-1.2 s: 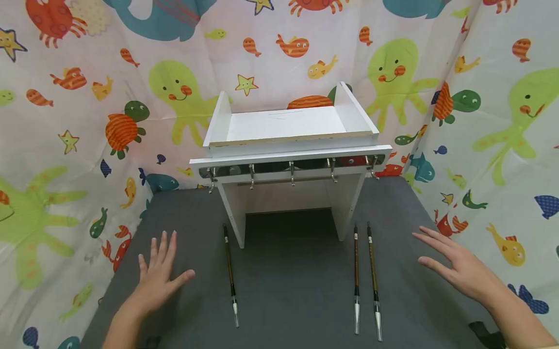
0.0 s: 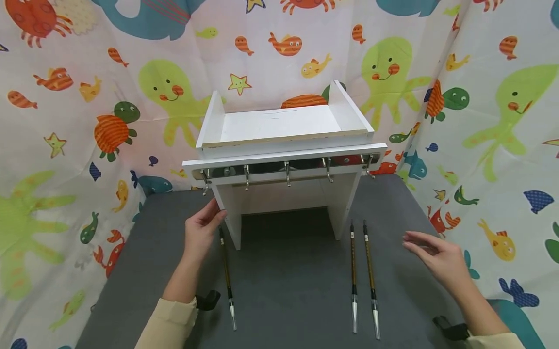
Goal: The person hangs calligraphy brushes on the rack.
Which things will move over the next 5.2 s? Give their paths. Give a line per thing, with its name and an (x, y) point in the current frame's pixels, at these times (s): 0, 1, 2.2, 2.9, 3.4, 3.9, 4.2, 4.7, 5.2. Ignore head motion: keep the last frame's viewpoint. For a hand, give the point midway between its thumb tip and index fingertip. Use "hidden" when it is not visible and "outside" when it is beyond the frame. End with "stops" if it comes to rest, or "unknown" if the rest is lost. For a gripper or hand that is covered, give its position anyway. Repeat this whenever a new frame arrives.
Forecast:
brown calligraphy brush: (370, 278) (370, 278) (371, 278) (375, 278) (377, 268) (383, 254) (384, 246) (382, 242) (355, 249)
right hand: (405, 239) (385, 242) (372, 256) (373, 253) (377, 242) (384, 230) (384, 226) (384, 223) (356, 234)

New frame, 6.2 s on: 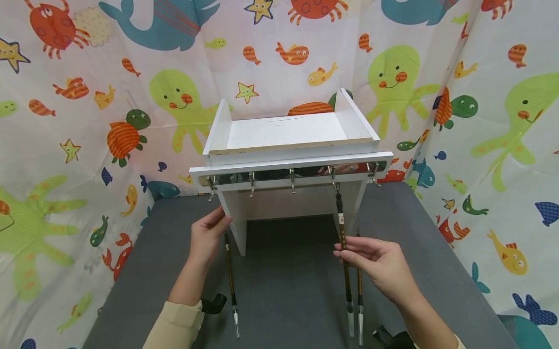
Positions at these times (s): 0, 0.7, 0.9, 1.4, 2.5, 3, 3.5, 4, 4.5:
brown calligraphy brush: (345, 263) (342, 258) (341, 258) (337, 247) (329, 226) stops
right hand: (343, 246) (339, 243) (337, 242) (333, 237) (343, 227) (356, 232) (366, 236) (364, 245) (362, 254)

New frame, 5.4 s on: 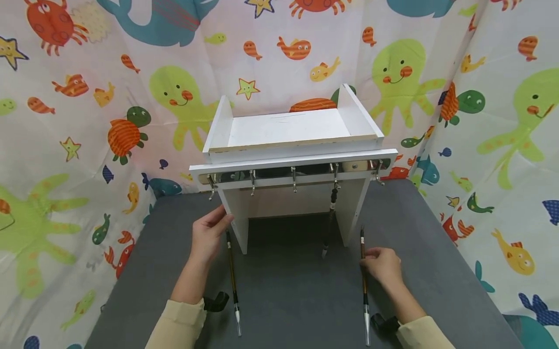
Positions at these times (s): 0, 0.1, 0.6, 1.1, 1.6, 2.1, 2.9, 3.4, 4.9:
brown calligraphy brush: (364, 285) (365, 286) (370, 275) (377, 256) (382, 244) (376, 244) (344, 250) (320, 257) (307, 247)
right hand: (366, 256) (365, 256) (369, 245) (380, 229) (386, 221) (380, 221) (342, 234) (316, 240) (301, 232)

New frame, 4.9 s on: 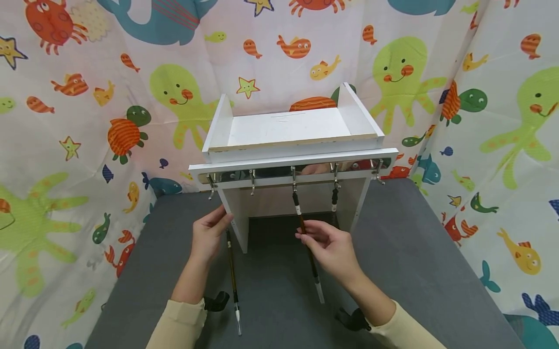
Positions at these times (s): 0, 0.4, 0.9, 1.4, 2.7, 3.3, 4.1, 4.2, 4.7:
brown calligraphy brush: (307, 246) (304, 234) (297, 226) stops
left hand: (233, 209) (233, 209) (233, 209) (233, 209) (228, 208) (211, 226) (228, 252) (229, 253) (235, 258)
right hand: (302, 231) (301, 224) (309, 220) (373, 203) (361, 196) stops

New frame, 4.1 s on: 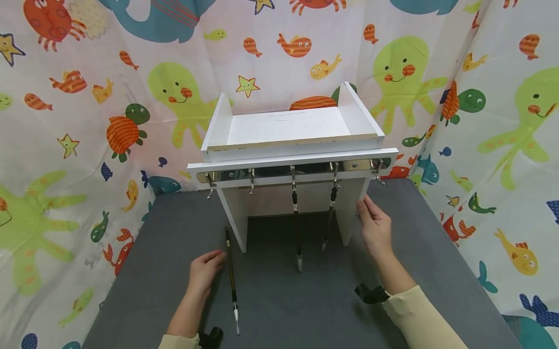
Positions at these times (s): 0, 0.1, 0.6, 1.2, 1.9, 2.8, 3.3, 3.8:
brown calligraphy brush: (232, 280) (232, 280) (232, 280) (224, 273) (212, 261) (220, 244) (248, 245) (253, 249)
left hand: (227, 251) (228, 253) (234, 258) (228, 255) (217, 244) (227, 242) (254, 243) (258, 244)

